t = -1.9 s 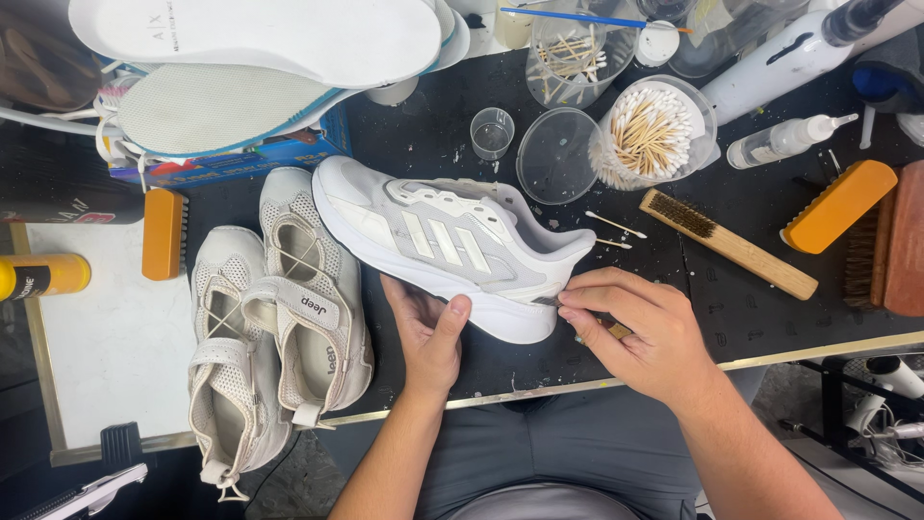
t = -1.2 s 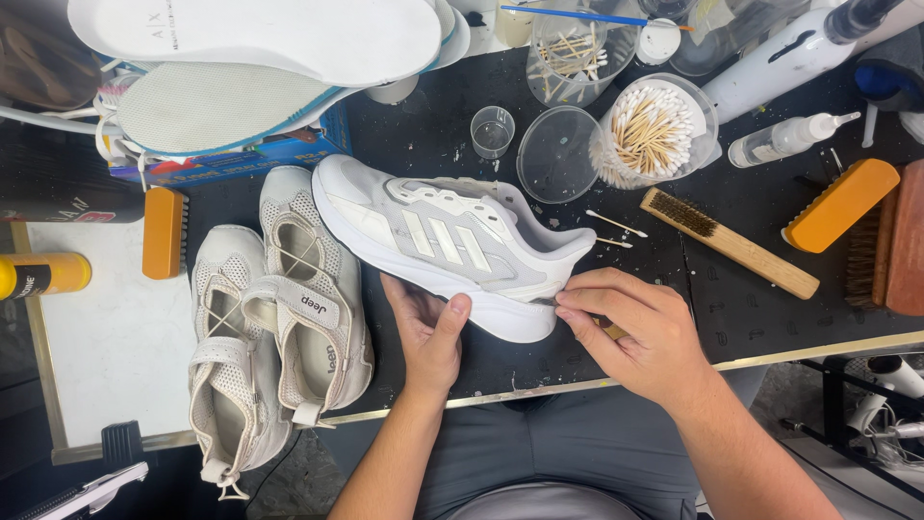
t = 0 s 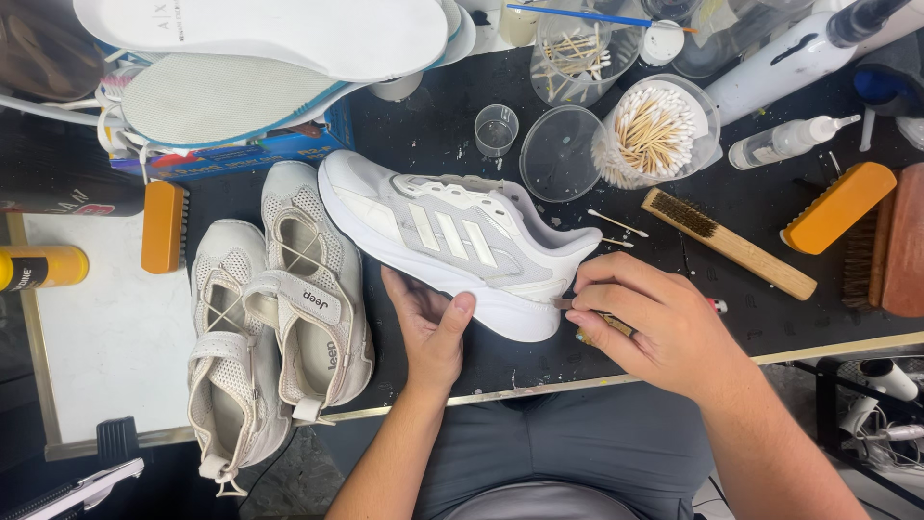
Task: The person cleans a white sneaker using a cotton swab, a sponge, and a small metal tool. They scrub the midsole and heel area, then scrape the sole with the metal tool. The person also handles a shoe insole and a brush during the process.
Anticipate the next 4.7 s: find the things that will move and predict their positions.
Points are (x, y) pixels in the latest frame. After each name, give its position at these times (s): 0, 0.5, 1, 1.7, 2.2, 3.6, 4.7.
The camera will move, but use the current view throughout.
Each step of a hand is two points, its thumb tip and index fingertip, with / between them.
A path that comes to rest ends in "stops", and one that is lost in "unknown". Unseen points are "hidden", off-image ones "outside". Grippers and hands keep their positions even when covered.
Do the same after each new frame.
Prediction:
right hand: (575, 326)/(574, 309) (565, 323)/(554, 304) (567, 321)/(551, 304) (568, 309)/(558, 292) (563, 304)/(563, 290) (560, 307)/(555, 295) (562, 311)/(549, 298)

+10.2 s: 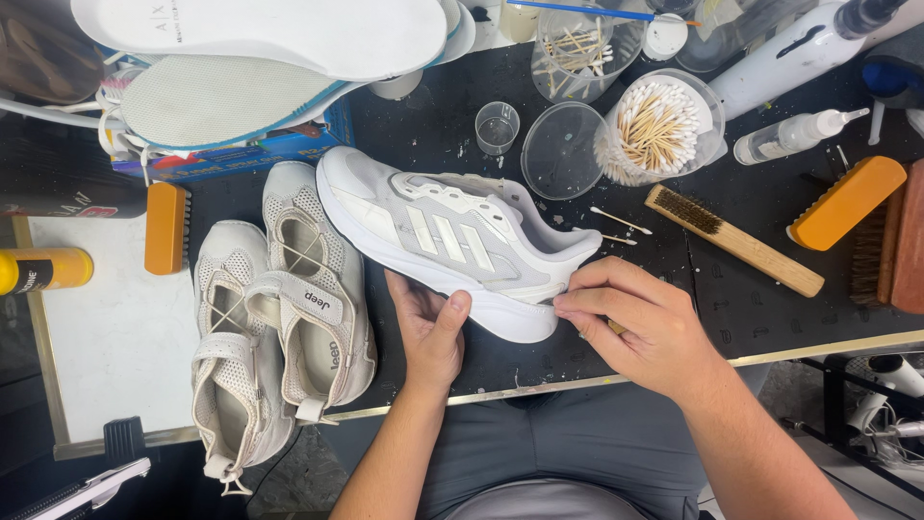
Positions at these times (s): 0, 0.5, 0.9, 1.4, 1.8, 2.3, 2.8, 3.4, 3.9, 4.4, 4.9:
right hand: (566, 315)/(562, 302) (567, 313)/(558, 300) (559, 313)/(551, 299) (567, 313)/(562, 300) (567, 315)/(562, 302) (565, 316)/(558, 303) (562, 319)/(557, 303) (567, 314)/(561, 301) (567, 316)/(560, 303) (547, 309)/(560, 298) (550, 308)/(569, 301)

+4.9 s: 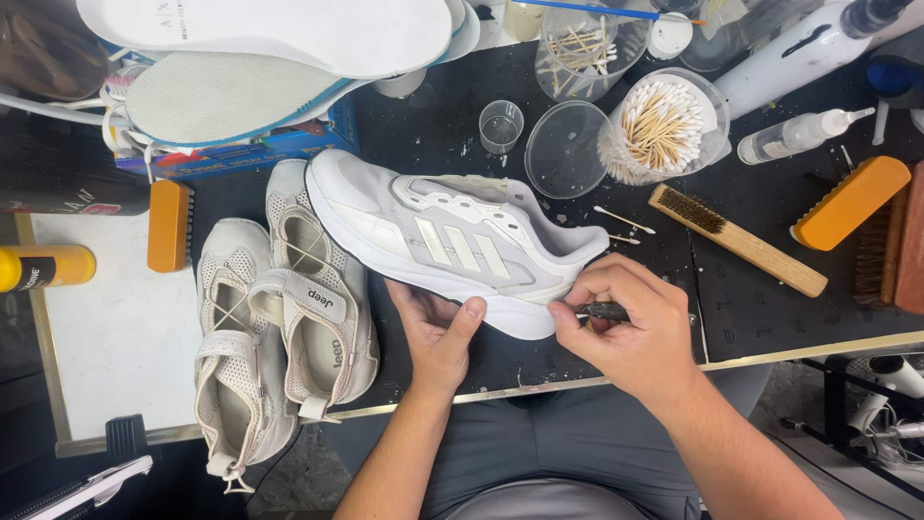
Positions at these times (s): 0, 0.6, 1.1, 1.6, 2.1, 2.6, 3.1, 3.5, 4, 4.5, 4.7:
small metal scraper with dark handle: (602, 311) (642, 280) (587, 300) stops
right hand: (554, 307)/(574, 300) (629, 278)/(628, 256) (572, 313)/(563, 287) stops

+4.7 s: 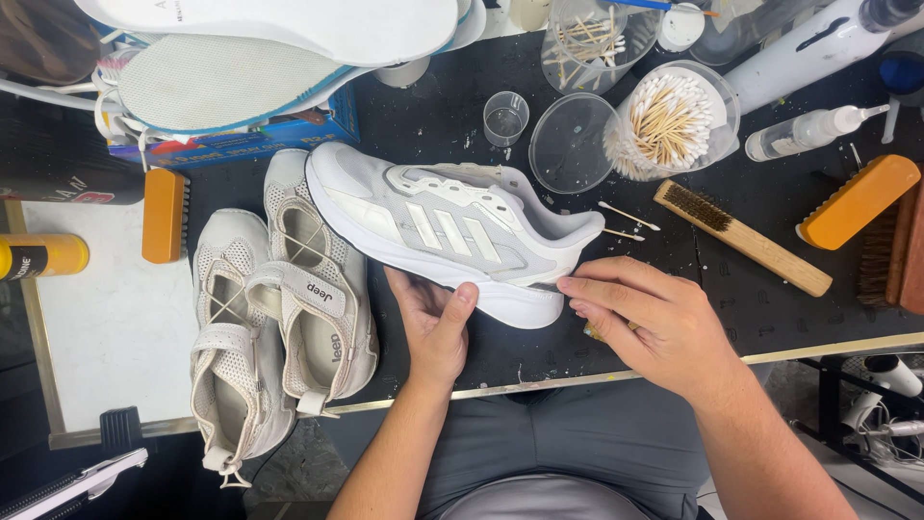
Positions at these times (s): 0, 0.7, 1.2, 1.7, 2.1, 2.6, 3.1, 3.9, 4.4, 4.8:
right hand: (577, 308)/(565, 283) (581, 304)/(567, 285) (550, 294)/(565, 288) (547, 295)/(574, 292) (574, 297)/(583, 284) (569, 296)/(576, 283) (550, 297)/(580, 294) (551, 305)/(579, 299) (572, 298)/(583, 288) (566, 298)/(580, 288)

